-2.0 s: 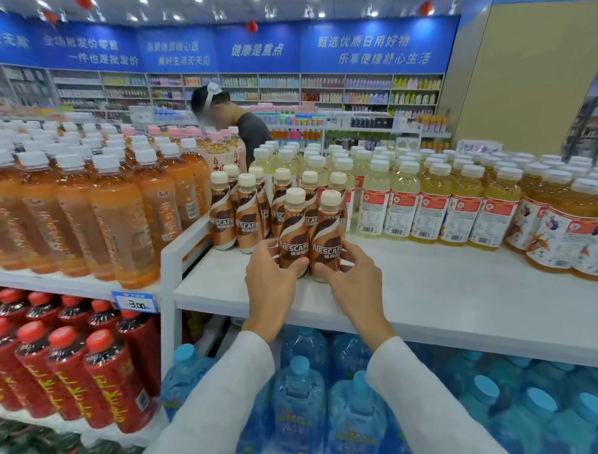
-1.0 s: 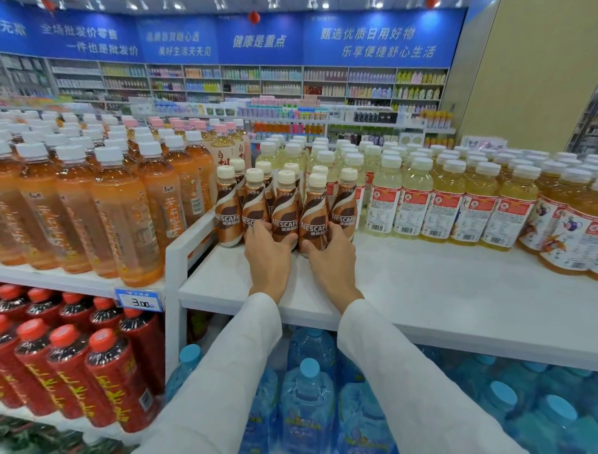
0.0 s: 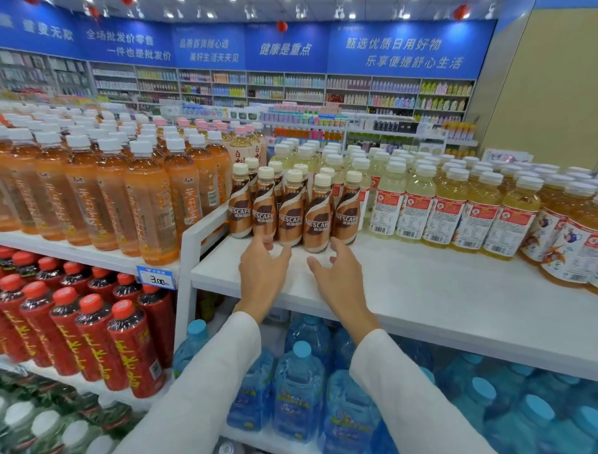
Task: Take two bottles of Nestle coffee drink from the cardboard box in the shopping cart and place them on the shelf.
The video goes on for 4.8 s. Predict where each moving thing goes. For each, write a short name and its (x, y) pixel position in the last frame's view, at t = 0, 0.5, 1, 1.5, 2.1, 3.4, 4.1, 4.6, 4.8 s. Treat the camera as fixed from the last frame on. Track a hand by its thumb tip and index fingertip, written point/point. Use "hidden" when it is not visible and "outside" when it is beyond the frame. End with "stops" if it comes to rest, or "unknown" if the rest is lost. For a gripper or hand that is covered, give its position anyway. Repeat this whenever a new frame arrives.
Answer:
brown Nescafe coffee bottle: hidden hidden outside outside outside outside outside outside (277, 431)
brown Nescafe coffee bottle: hidden hidden outside outside outside outside outside outside (346, 428)
left hand: (289, 242)/(272, 236) (184, 391)/(180, 379) outside outside outside outside outside outside outside
right hand: (310, 254)/(332, 234) (235, 382)/(238, 350) outside outside outside outside outside outside outside/(329, 430)

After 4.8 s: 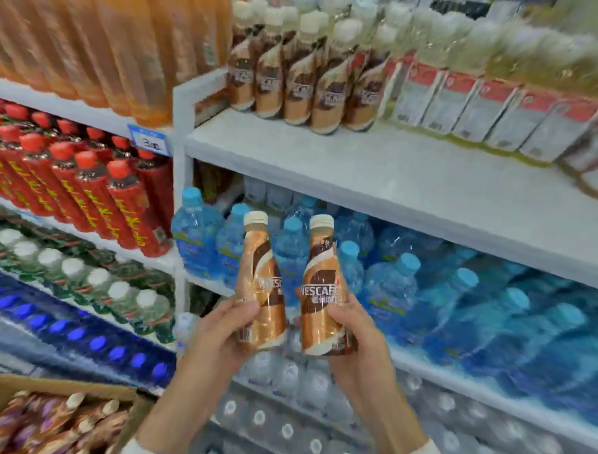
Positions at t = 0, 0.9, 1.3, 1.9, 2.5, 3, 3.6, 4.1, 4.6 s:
brown Nescafe coffee bottle: (260, 283) (395, 123) (384, 133) (385, 133) (366, 124) (265, 88) (232, 74) (226, 66) (226, 66)
brown Nescafe coffee bottle: (323, 286) (440, 139) (434, 144) (431, 143) (418, 133) (365, 93) stops
left hand: (269, 312)/(274, 304) (403, 159)/(391, 134) (397, 179)/(378, 141) (376, 178)/(374, 139) (365, 163)/(344, 131) (275, 125)/(253, 101) (241, 111)/(221, 87) (236, 100)/(211, 79) (240, 101)/(211, 80)
right hand: (322, 315)/(309, 289) (414, 161)/(433, 134) (402, 175)/(437, 141) (410, 176)/(444, 144) (393, 161)/(422, 139) (348, 121)/(368, 105) (350, 118)/(373, 102) stops

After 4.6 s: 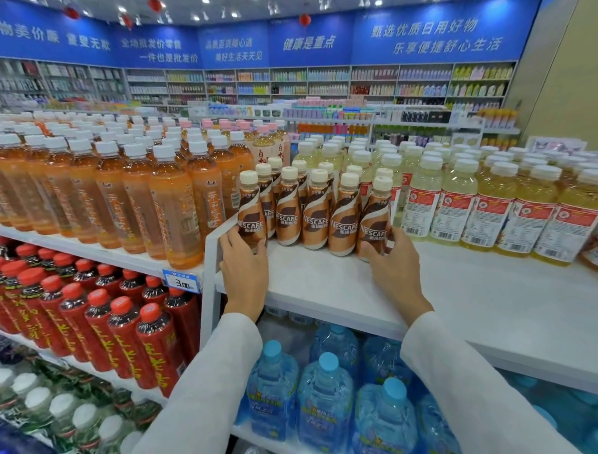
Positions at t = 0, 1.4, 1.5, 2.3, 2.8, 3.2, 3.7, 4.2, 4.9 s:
left hand: (263, 238)/(237, 224) outside outside outside outside outside unknown
right hand: (361, 242)/(382, 224) outside outside outside outside outside unknown

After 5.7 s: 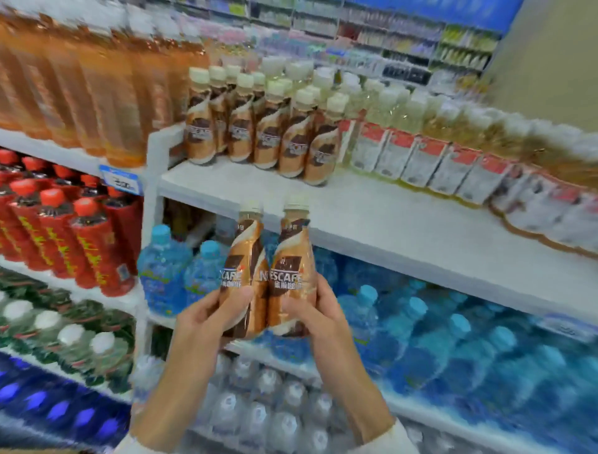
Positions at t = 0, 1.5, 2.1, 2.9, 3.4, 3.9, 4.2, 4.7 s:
brown Nescafe coffee bottle: (244, 273) (360, 176) (341, 170) (227, 124) stops
brown Nescafe coffee bottle: (292, 270) (390, 193) (375, 184) (260, 136) (260, 134) (261, 134) (261, 134) (260, 128)
left hand: (268, 297)/(267, 292) (360, 219)/(343, 178) (341, 213)/(323, 177) (235, 161)/(214, 136) (234, 159)/(218, 141) (232, 160)/(217, 141) (233, 159)/(216, 139) (209, 200)/(195, 185)
right hand: (286, 304)/(287, 275) (368, 224)/(389, 203) (354, 215)/(379, 193) (246, 161)/(269, 151) (244, 159)/(270, 150) (248, 160)/(273, 149) (246, 159)/(274, 148) (252, 206)/(259, 187)

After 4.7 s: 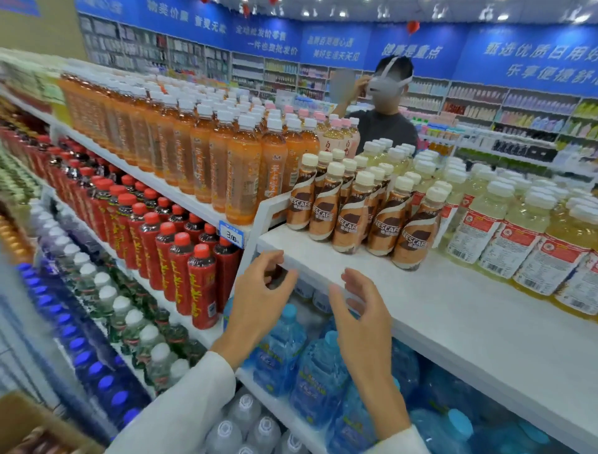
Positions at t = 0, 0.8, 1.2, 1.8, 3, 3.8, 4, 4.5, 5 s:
brown Nescafe coffee bottle: hidden hidden outside outside outside outside outside (162, 402) (403, 328)
brown Nescafe coffee bottle: hidden hidden outside outside outside outside (74, 442) (249, 397) (468, 354)
left hand: (294, 269)/(285, 253) outside outside outside outside outside outside (180, 376)/(191, 399) (418, 314)/(416, 336)
right hand: (333, 285)/(343, 267) outside outside outside outside outside (53, 422)/(46, 427) (237, 385)/(238, 385) (477, 351)/(462, 343)

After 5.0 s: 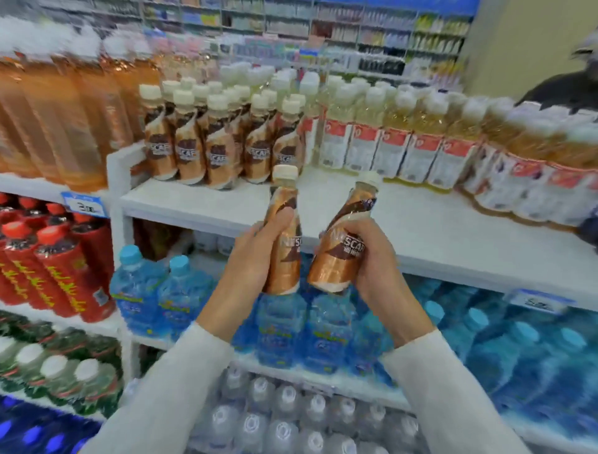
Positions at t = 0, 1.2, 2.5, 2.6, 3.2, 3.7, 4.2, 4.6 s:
brown Nescafe coffee bottle: (283, 231) (327, 175) (325, 174) (318, 174) (247, 151) stops
brown Nescafe coffee bottle: (343, 236) (365, 185) (364, 183) (356, 183) (280, 158) stops
left hand: (290, 214)/(295, 235) (327, 216)/(319, 183) (336, 213)/(315, 184) (329, 211)/(308, 183) (258, 183)/(236, 165) (259, 179)/(237, 168) (259, 176)/(237, 165) (257, 183)/(235, 173)
right hand: (336, 226)/(332, 227) (339, 214)/(370, 193) (342, 213)/(371, 191) (338, 214)/(364, 193) (265, 185)/(290, 171) (265, 182)/(291, 169) (265, 181)/(292, 168) (268, 191)/(301, 170)

